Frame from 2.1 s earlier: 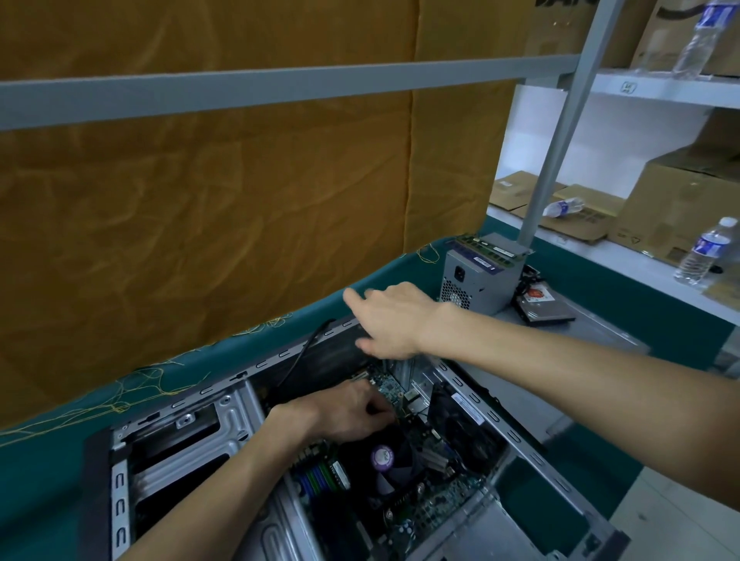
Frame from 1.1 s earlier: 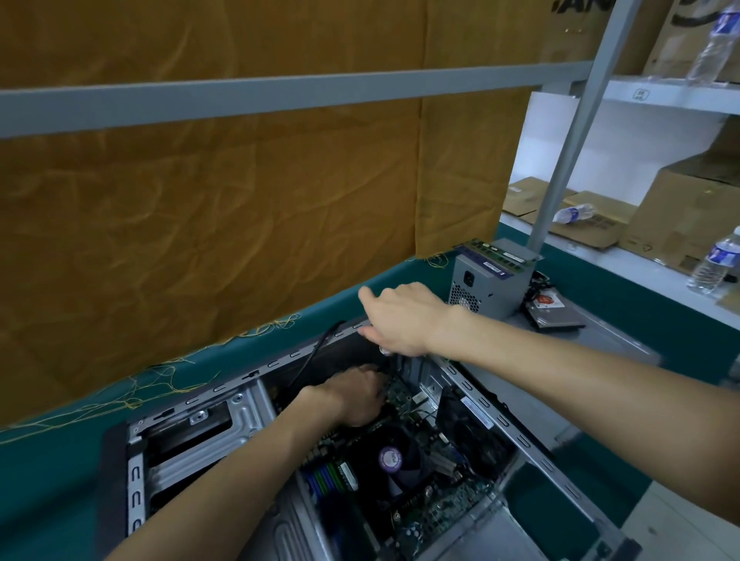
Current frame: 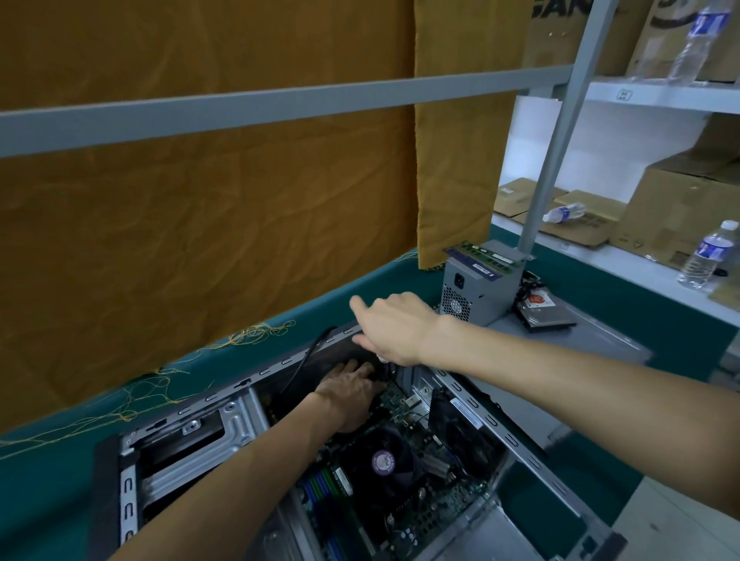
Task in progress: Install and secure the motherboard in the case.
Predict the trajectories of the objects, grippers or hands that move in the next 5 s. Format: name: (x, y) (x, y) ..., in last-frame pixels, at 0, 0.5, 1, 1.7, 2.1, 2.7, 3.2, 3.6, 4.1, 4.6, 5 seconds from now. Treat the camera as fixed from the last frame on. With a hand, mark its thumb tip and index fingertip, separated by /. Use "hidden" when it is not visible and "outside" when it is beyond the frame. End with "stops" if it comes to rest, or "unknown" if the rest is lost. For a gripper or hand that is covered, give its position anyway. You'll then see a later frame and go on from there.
open metal computer case: (347, 478) (347, 478) (347, 478) (347, 478) (347, 478) (347, 478) (347, 478) (347, 478) (334, 482) (297, 486) (296, 486)
gray and white screwdriver: hidden (378, 358) (412, 333) (461, 296) (468, 324) (441, 320) (451, 306) (443, 321) (449, 377) (388, 361) (342, 329)
left hand: (364, 401)/(382, 379) (366, 401)/(384, 379) (364, 399)/(386, 378) (368, 402)/(386, 376) (386, 350)/(406, 351) (368, 333)/(375, 317) (392, 313)/(396, 298) (401, 321)/(407, 314) (330, 332)/(324, 346) (256, 344)/(250, 362) (196, 372)/(191, 389)
right hand: (358, 332)/(359, 300) (361, 332)/(357, 301) (355, 334)/(356, 315) (470, 293)/(455, 304) (458, 341)/(462, 340) (441, 327)/(442, 329) (408, 314)/(406, 313) (402, 326)/(399, 330) (429, 396)/(457, 381) (368, 380)/(389, 365) (318, 361)/(345, 325)

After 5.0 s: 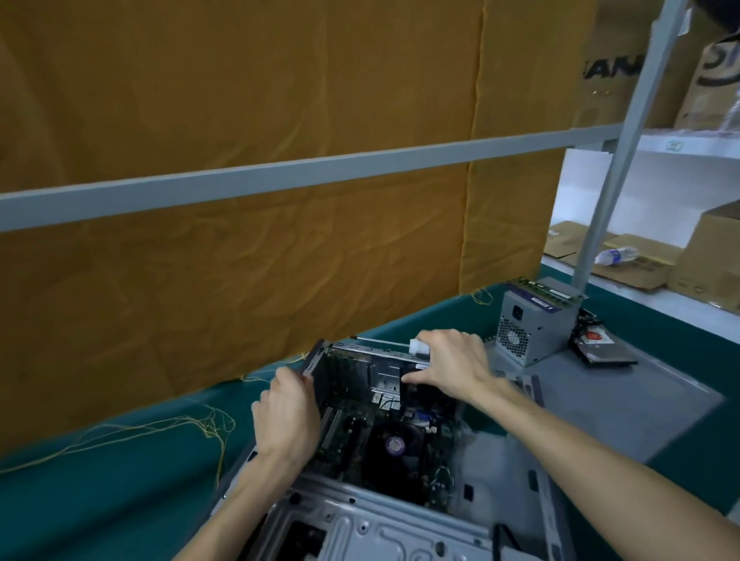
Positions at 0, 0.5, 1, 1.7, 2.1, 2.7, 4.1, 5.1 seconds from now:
gray and white screwdriver: (416, 347) (424, 353) (403, 370) (404, 379) (411, 365) (409, 366) (373, 358) (370, 358)
left hand: (303, 371)/(296, 386) (302, 370)/(295, 388) (351, 342)/(345, 343) (342, 331)/(348, 331) (344, 335)/(348, 345) (336, 332)/(344, 334) (358, 418)/(370, 394) (343, 432)/(359, 407)
right hand: (395, 374)/(418, 344) (406, 375)/(435, 354) (391, 374)/(402, 372) (392, 386)/(405, 380) (413, 379)/(414, 360) (413, 371)/(409, 363) (363, 366)/(368, 352) (360, 369)/(367, 351)

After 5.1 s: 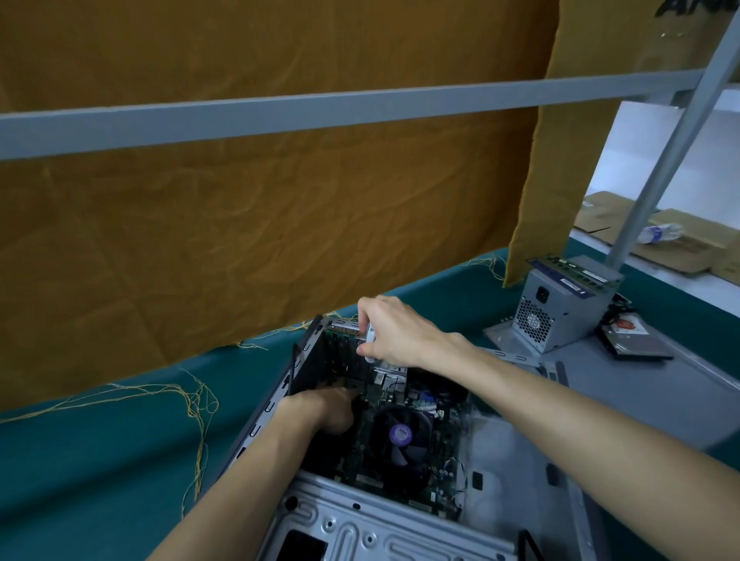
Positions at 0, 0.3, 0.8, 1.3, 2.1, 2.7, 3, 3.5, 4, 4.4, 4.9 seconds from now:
gray and white screwdriver: (370, 338) (367, 339) (369, 355) (370, 356) (365, 346) (364, 343) (363, 342) (362, 340) (364, 341) (368, 357) (363, 355)
left hand: (339, 411)/(358, 384) (337, 412)/(359, 383) (371, 411)/(361, 382) (336, 363)/(335, 326) (336, 359)/(343, 311) (335, 358)/(343, 311) (335, 359)/(344, 313) (334, 358)/(342, 314) (338, 368)/(344, 353) (336, 409)/(362, 387) (338, 408)/(364, 381)
right hand: (358, 349)/(367, 330) (356, 348)/(362, 330) (351, 334)/(365, 313) (354, 330)/(359, 307) (349, 341)/(350, 307) (349, 332)/(352, 308) (355, 333)/(353, 307) (346, 334)/(349, 306) (355, 335)/(353, 308) (351, 338)/(352, 308) (350, 336)/(360, 317)

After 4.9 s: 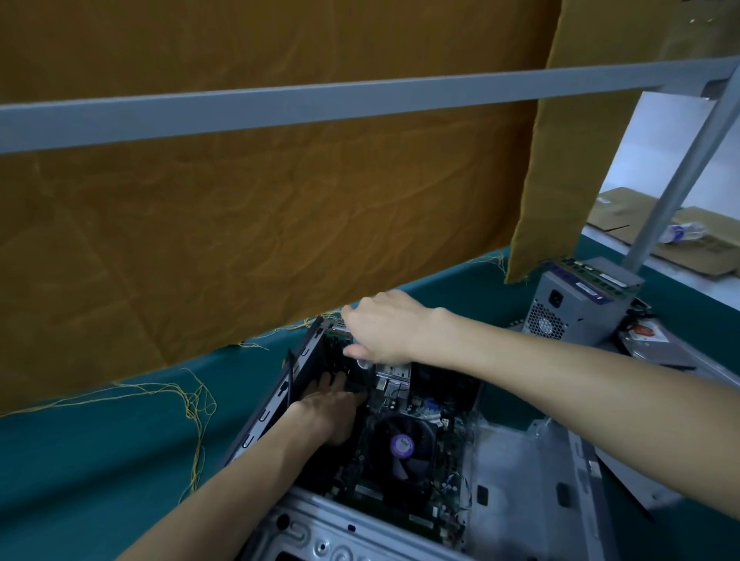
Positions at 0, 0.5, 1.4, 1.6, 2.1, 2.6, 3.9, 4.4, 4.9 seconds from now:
open metal computer case: (388, 478) (388, 478) (388, 478) (388, 478) (388, 478) (395, 473) (405, 453) (398, 491) (398, 491)
gray and white screwdriver: (364, 362) (365, 362) (363, 355) (365, 352) (367, 351) (521, 281) (525, 313) (502, 328) (456, 397)
left hand: (338, 414)/(366, 386) (337, 413)/(367, 388) (335, 415)/(367, 387) (336, 415)/(367, 388) (339, 413)/(367, 389) (403, 358)/(421, 349) (471, 348)/(473, 351) (465, 327)/(469, 312) (400, 339)/(402, 328)
right hand: (351, 342)/(361, 321) (359, 346)/(356, 326) (362, 344)/(363, 327) (353, 344)/(368, 324) (362, 354)/(370, 330) (534, 295)/(515, 297) (510, 321)/(511, 326) (461, 318)/(457, 328) (442, 406)/(449, 393)

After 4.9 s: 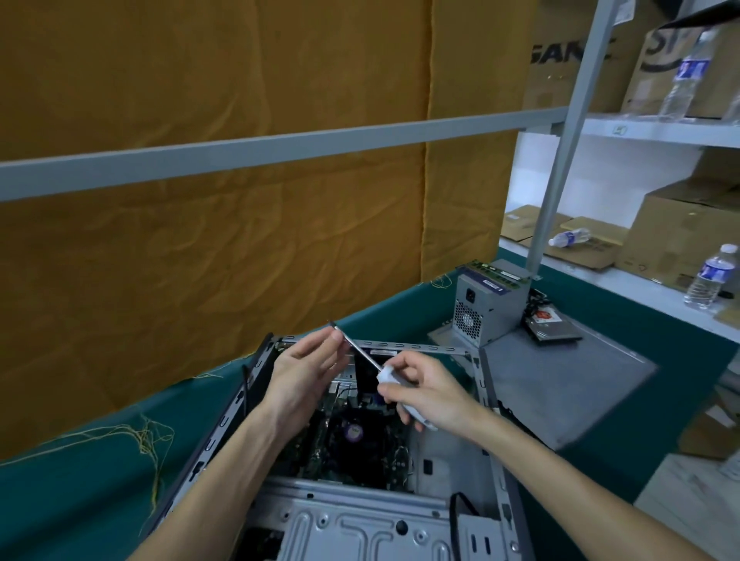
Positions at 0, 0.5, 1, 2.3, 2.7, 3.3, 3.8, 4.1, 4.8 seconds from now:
gray and white screwdriver: (390, 377) (390, 375) (420, 370) (421, 366) (424, 365) (427, 369) (410, 368) stops
left hand: (339, 335)/(341, 328) (321, 336)/(327, 329) (340, 361)/(345, 358) (386, 416)/(405, 397) (389, 421)/(391, 406) (393, 434)/(388, 406) (393, 438)/(389, 405) (394, 468)/(392, 403) (393, 465)/(391, 405)
right hand: (379, 386)/(384, 375) (380, 387)/(379, 370) (411, 374)/(408, 365) (415, 377)/(416, 362) (413, 376)/(418, 359) (416, 380)/(423, 362) (409, 362)/(404, 336) (401, 365)/(407, 350) (400, 365)/(393, 335)

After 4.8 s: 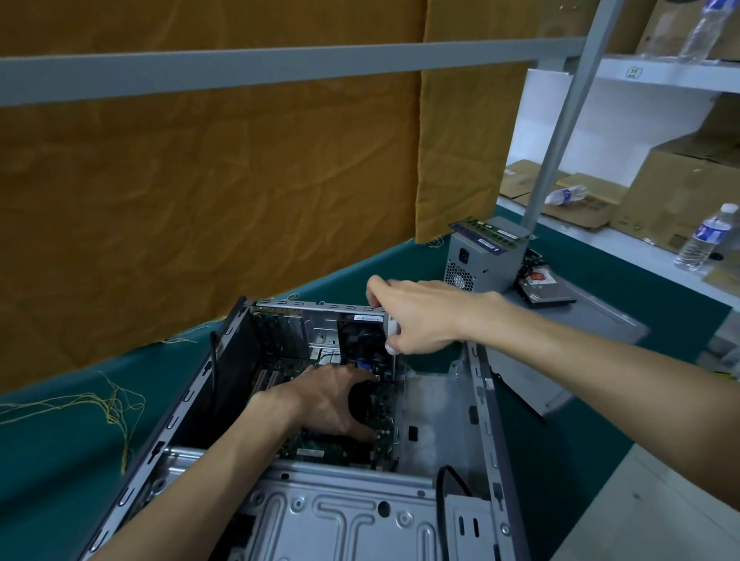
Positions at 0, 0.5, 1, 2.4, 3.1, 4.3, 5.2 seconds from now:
left hand: (377, 435)/(376, 372) (375, 435)/(376, 371) (378, 436)/(376, 371) (381, 434)/(378, 375) (379, 400)/(375, 393) (381, 401)/(377, 397) (382, 401)/(383, 390)
right hand: (386, 333)/(379, 300) (384, 334)/(377, 303) (397, 336)/(391, 311) (391, 328)/(395, 312) (386, 330)/(406, 317) (395, 338)/(400, 314) (373, 322)/(394, 309)

